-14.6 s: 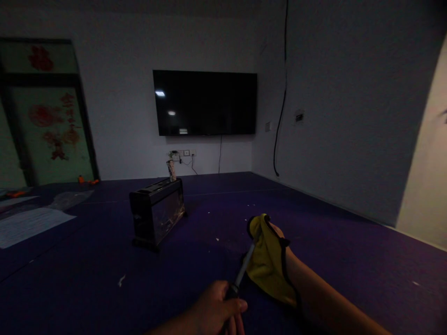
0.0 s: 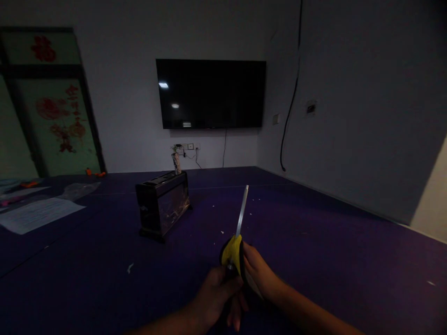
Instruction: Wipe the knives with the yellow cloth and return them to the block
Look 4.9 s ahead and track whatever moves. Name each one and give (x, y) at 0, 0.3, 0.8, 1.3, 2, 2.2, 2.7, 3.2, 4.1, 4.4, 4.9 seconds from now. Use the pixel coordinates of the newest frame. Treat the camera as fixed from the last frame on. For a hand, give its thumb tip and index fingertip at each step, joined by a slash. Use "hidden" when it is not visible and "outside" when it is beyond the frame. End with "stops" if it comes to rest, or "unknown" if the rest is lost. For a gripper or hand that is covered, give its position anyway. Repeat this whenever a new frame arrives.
black-handled knife: (236, 243) (235, 241) (227, 238) (226, 234) (221, 235) (226, 238) (219, 237) (227, 240) (224, 237) (220, 234) (229, 238)
yellow cloth with dark trim: (237, 257) (235, 259) (235, 264) (238, 264) stops
left hand: (242, 275)/(246, 306) (242, 274)/(247, 294) (235, 267)/(240, 280) (235, 265)/(236, 274) (231, 262)/(234, 278) (234, 266)/(238, 286) (228, 259)/(230, 274) (234, 265)/(237, 288) (228, 259)/(231, 268) (227, 255)/(225, 259) (233, 262)/(223, 267)

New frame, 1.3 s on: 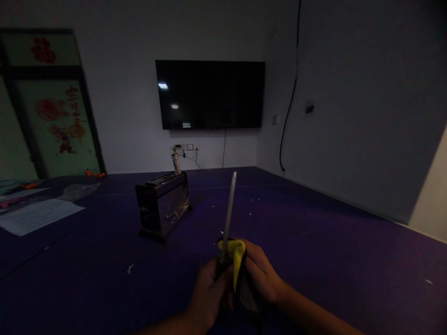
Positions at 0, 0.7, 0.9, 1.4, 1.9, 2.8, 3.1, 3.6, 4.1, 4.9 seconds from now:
left hand: (235, 265)/(236, 274) (231, 262)/(234, 278) (234, 266)/(237, 286) (228, 259)/(230, 274) (234, 265)/(237, 288) (228, 258)/(231, 268) (227, 255)/(224, 259) (233, 261)/(223, 267) (226, 256)/(219, 265) (227, 257)/(219, 262)
right hand: (241, 253)/(226, 249) (238, 257)/(223, 248) (239, 257)/(224, 252) (238, 255)/(224, 259) unknown

